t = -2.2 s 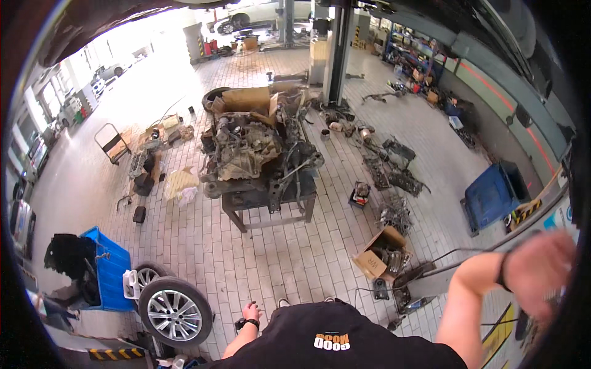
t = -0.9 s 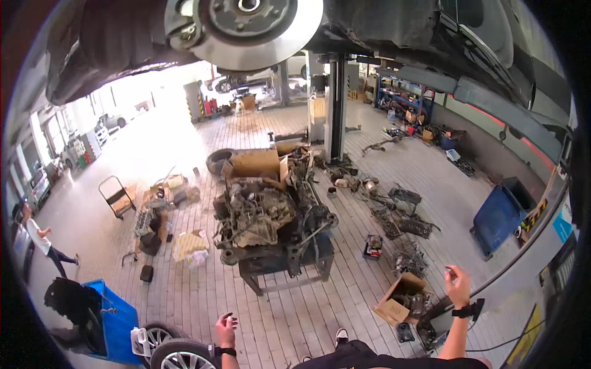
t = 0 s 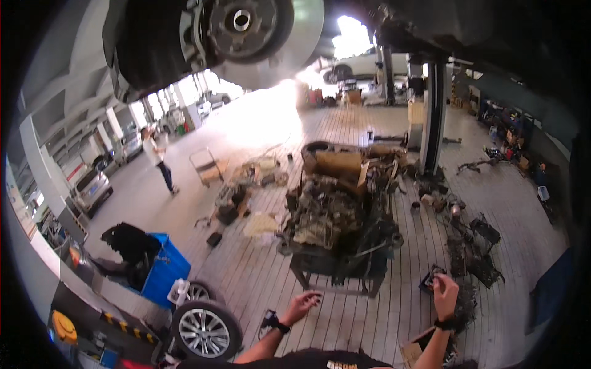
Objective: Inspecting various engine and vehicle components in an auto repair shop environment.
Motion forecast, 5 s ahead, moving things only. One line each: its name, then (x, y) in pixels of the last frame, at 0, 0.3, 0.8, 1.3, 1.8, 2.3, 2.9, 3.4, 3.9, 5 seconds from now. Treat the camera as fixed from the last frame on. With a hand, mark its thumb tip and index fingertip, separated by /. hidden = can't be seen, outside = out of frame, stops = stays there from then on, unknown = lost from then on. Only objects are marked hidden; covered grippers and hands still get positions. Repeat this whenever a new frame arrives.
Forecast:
thin bent metal line: hidden hidden hidden hidden hidden (292, 217) (292, 217) (292, 217) (292, 217) (304, 231)
left hand: (315, 298)/(320, 295) (296, 295)/(299, 293) (286, 292)/(290, 291) (258, 288)/(264, 287) (252, 270)/(257, 270) (251, 255)/(255, 256) (274, 235)/(279, 237) (280, 227)/(286, 232) (285, 221)/(287, 224) (266, 232)/(270, 234)
right hand: (439, 280)/(439, 277) (382, 277)/(381, 274) (328, 281)/(330, 278) (336, 265)/(340, 265) (313, 245)/(317, 240) (313, 229)/(319, 227) (311, 216)/(312, 215) (311, 208)/(309, 207) (316, 209)/(313, 206) (306, 233)/(307, 233)

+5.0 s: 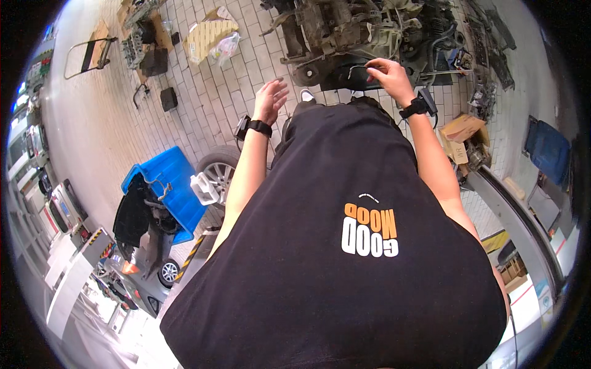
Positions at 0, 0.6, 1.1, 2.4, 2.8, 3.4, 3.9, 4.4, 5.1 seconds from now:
thin bent metal line: (364, 66) (335, 64) (337, 61) (353, 60) (354, 55) (355, 56) (360, 58) hidden hidden
left hand: (276, 82)/(281, 79) (305, 82)/(309, 78) (327, 67)/(326, 67) (319, 69)/(318, 70) (316, 66)/(315, 68) (315, 65)/(314, 68) (322, 66)/(320, 65) (314, 76)/(313, 75) (300, 108)/(301, 105)
right hand: (370, 69)/(367, 67) (344, 62)/(344, 59) (340, 58)/(341, 57) (395, 51)/(393, 44) (408, 65)/(406, 58) (405, 70)/(402, 64) (411, 92)/(410, 86) (425, 123)/(421, 119) (432, 125)/(428, 121)

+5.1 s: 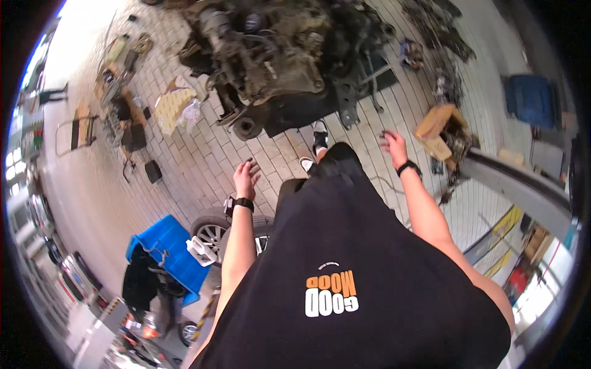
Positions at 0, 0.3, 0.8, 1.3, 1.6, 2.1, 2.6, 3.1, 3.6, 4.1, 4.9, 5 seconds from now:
left hand: (248, 163)/(250, 159) (250, 199)/(252, 194) (241, 229)/(243, 225) (213, 240)/(215, 236) (207, 229)/(210, 225) (220, 228)/(223, 225) (218, 227)/(221, 225) (218, 231)/(220, 228) (215, 227)/(217, 223) (200, 235)/(203, 231) (176, 224)/(177, 222) (175, 226)/(176, 224)
right hand: (386, 134)/(382, 131) (381, 126)/(376, 122) (306, 80)/(301, 78) (255, 121)/(254, 117) (285, 64)/(284, 58) (263, 30)/(268, 17) (265, 31)/(268, 16) (285, 45)/(281, 31) (245, 81)/(240, 69) (184, 151)/(178, 140) (138, 134)/(133, 131) (134, 135)/(129, 132)

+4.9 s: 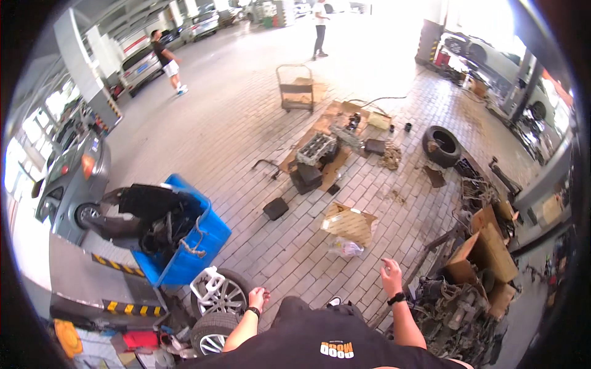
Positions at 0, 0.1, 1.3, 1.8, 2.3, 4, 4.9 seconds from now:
left hand: (262, 289)/(264, 289) (259, 289)/(262, 288) (212, 260)/(215, 261) (231, 282)/(233, 282) (236, 278)/(238, 276) stops
right hand: (384, 268)/(385, 260) (380, 259)/(381, 252) (308, 181)/(309, 183) (177, 179)/(177, 179) (133, 188)/(133, 185) (134, 178)/(135, 175) (139, 188)/(140, 186)

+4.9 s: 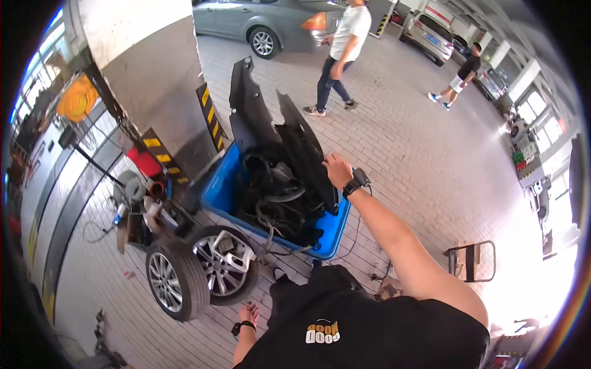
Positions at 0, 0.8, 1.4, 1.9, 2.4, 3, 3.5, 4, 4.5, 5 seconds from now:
black plastic splash shield panel: (307, 152) (288, 161) hidden hidden hidden hidden hidden hidden hidden hidden
left hand: (246, 304)/(250, 304) (268, 258)/(266, 256) (351, 213)/(351, 215) (370, 167)/(369, 169) (402, 162)/(400, 165) (458, 178)/(456, 181) (476, 195)/(474, 196) (486, 193)/(484, 194) (498, 216)/(498, 216) (510, 234)/(509, 235)
right hand: (324, 163)/(327, 163) (371, 269)/(372, 263) (408, 298)/(410, 297) (430, 255)/(431, 257) (434, 237)/(433, 239) (466, 227)/(464, 230) (464, 232)/(461, 235) (480, 242)/(479, 242) (499, 256)/(499, 257) (494, 262)/(493, 261)

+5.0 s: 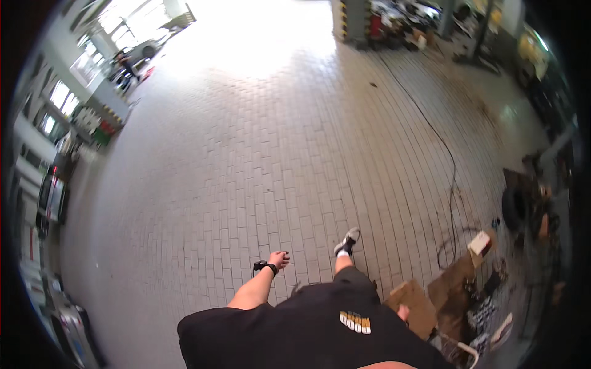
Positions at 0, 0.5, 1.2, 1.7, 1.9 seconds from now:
left hand: (284, 253)/(287, 253) (293, 191)/(295, 192) (374, 101)/(376, 104) (355, 104)/(356, 108) (365, 93)/(366, 97)
right hand: (402, 303)/(400, 306) (416, 187)/(414, 189) (443, 225)/(440, 227) (442, 134)/(441, 135) (438, 101)/(437, 102)

